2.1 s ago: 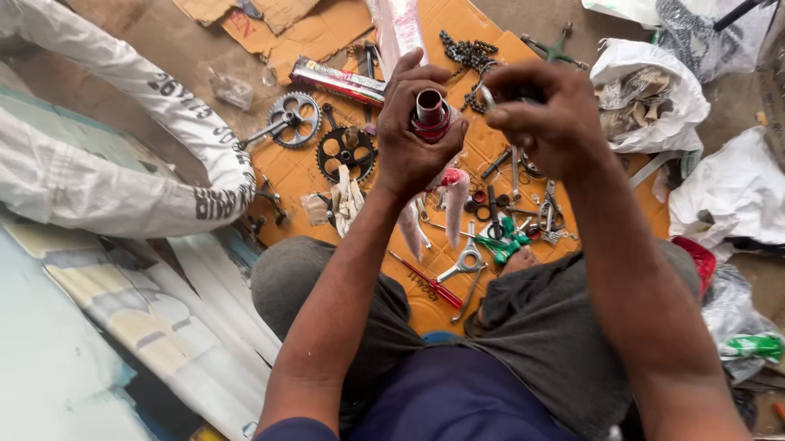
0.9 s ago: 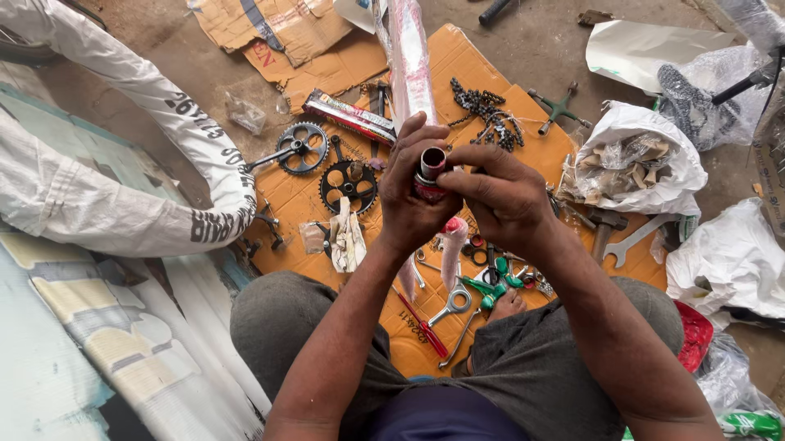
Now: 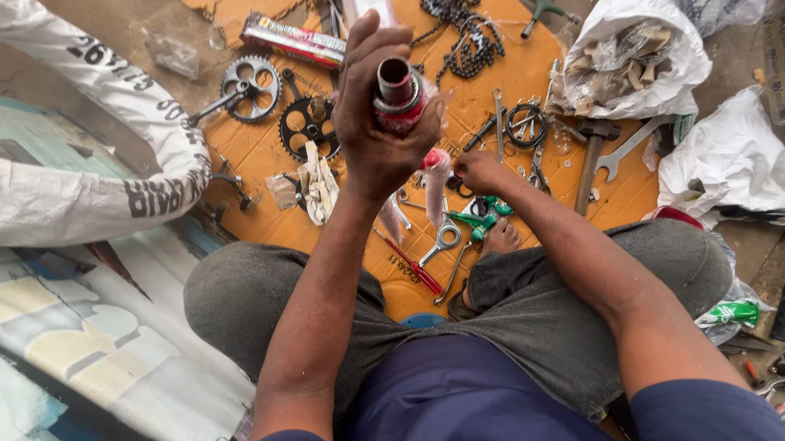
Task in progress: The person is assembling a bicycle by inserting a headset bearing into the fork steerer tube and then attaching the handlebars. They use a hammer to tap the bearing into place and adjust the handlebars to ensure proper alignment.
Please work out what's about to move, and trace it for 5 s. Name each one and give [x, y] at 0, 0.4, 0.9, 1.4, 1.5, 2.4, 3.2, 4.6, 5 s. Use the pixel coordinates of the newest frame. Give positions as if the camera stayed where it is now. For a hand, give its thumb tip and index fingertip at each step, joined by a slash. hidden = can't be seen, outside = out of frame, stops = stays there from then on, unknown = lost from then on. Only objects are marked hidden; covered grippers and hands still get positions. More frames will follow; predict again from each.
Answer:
pink plastic-wrapped bicycle frame with fork: [402, 116] [408, 122] [416, 151] [408, 137] [411, 138] [420, 132] [409, 137] [414, 142] [417, 137]
black threaded headset cup: [459, 179] [463, 110] [481, 72] [384, 1] [370, 7] [352, 19] outside [420, 70] [405, 85]
black headset locknut: hidden hidden hidden hidden hidden [340, 23] outside outside outside
left hand: [434, 97]/[404, 54] [446, 107]/[414, 64] [359, 137]/[416, 20] [281, 37]/outside [277, 28]/outside [294, 14]/outside outside outside outside
right hand: [466, 176]/[458, 171] [451, 120]/[446, 103] [487, 64]/[475, 42] [352, 19]/outside [346, 30]/outside [346, 11]/outside outside [401, 119]/[398, 44] [403, 98]/[380, 56]

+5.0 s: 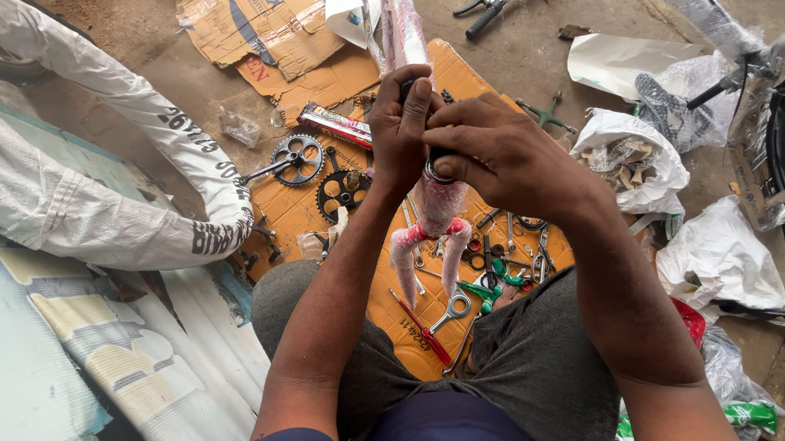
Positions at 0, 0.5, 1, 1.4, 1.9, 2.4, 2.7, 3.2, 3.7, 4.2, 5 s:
black threaded headset cup: [442, 160] [441, 156] [440, 155] [444, 155] [449, 152] stops
right hand: [439, 170]/[424, 140] [434, 176]/[424, 140] [431, 178]/[429, 147] [430, 180]/[432, 146] [444, 180]/[425, 127] [432, 159]/[422, 121] [460, 140]/[442, 109] [433, 184]/[433, 133] [443, 176]/[434, 131] [459, 179]/[423, 102] [451, 177]/[428, 115]

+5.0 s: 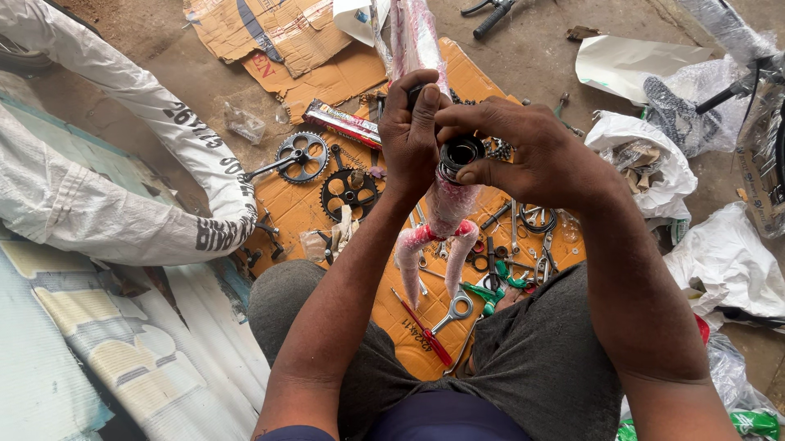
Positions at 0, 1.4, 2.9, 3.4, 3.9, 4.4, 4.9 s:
right hand: [461, 180]/[439, 118] [454, 175]/[438, 98] [457, 185]/[438, 126] [442, 185]/[443, 122] [492, 115]/[480, 103] [483, 126]/[474, 98] [485, 131]/[473, 97]

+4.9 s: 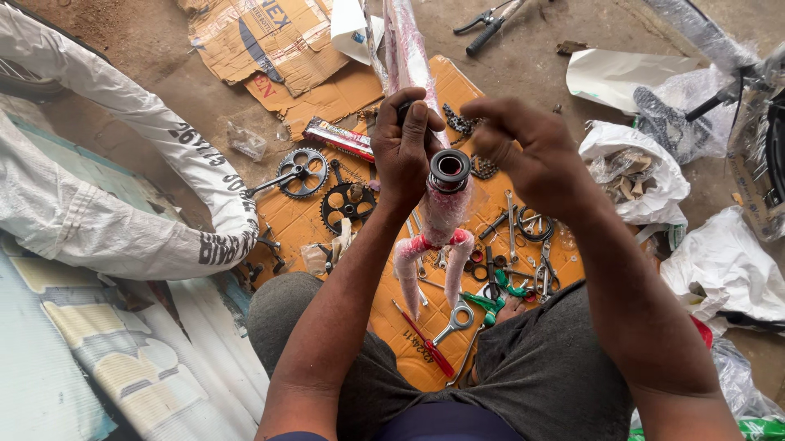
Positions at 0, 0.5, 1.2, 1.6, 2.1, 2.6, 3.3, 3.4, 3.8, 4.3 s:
pink plastic-wrapped bicycle frame with fork: [444, 212] [444, 212] [445, 215] [445, 218] [451, 220] [443, 218] [435, 225] [435, 225] [439, 223] [441, 227]
black threaded headset cup: [449, 168] [449, 169] [451, 171] [450, 175] [462, 178] [447, 175] [443, 174] [442, 174] [447, 178] [448, 176]
black headset locknut: [405, 111] [403, 113] [406, 114] [407, 118] [412, 120] [400, 125] stops
left hand: [419, 108]/[422, 97] [418, 109]/[421, 98] [421, 109]/[424, 98] [421, 110]/[424, 98] [427, 113]/[430, 101] [416, 119]/[418, 110] stops
right hand: [469, 143]/[458, 112] [466, 146]/[456, 122] [468, 146]/[460, 120] [463, 173]/[450, 140] [471, 182]/[457, 142] [433, 202]/[431, 153] [413, 201]/[415, 143] [421, 201]/[414, 146] [438, 198]/[424, 150] [419, 190]/[425, 136]

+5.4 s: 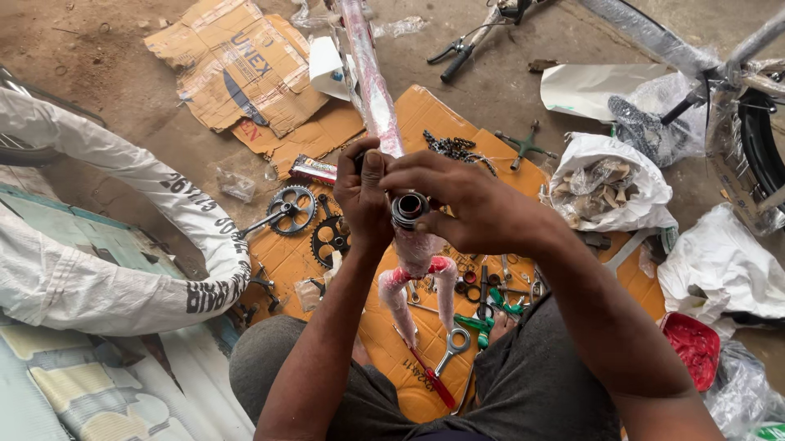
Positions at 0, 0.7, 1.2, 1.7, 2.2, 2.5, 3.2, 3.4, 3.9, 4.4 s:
right hand: [399, 230]/[379, 177] [380, 227]/[377, 173] [402, 230]/[382, 176] [376, 226]/[376, 168] [399, 227]/[381, 173] [400, 227]/[381, 177] [396, 230]/[383, 170] [396, 230]/[381, 175] [372, 229]/[370, 169] [399, 225]/[379, 172]

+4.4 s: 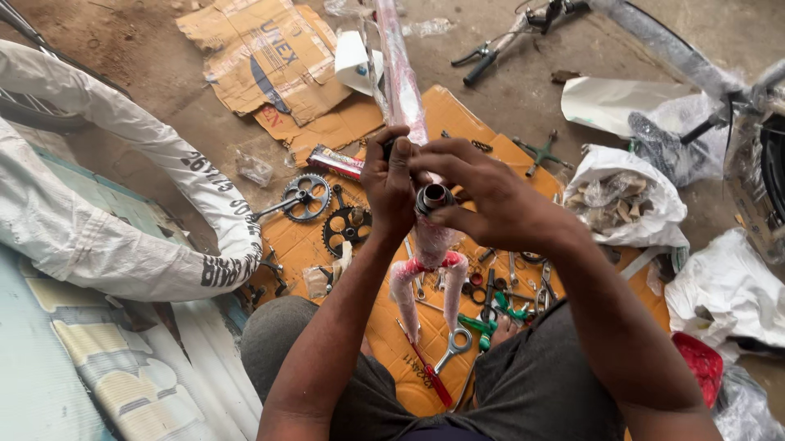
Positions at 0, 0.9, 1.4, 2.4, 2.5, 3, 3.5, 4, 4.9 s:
left hand: [401, 142]/[406, 130] [397, 142]/[400, 132] [403, 143]/[407, 134] [389, 147]/[392, 137] [376, 148]/[382, 139] [376, 145]/[383, 137] [376, 147]/[383, 138] [384, 145]/[392, 140] [418, 129]/[423, 125]
right hand: [427, 215]/[413, 161] [415, 216]/[408, 157] [431, 217]/[422, 163] [420, 217]/[423, 183] [417, 217]/[427, 178] [412, 209]/[422, 172] [418, 216]/[423, 178] [412, 205]/[424, 177] [526, 151]/[569, 121]

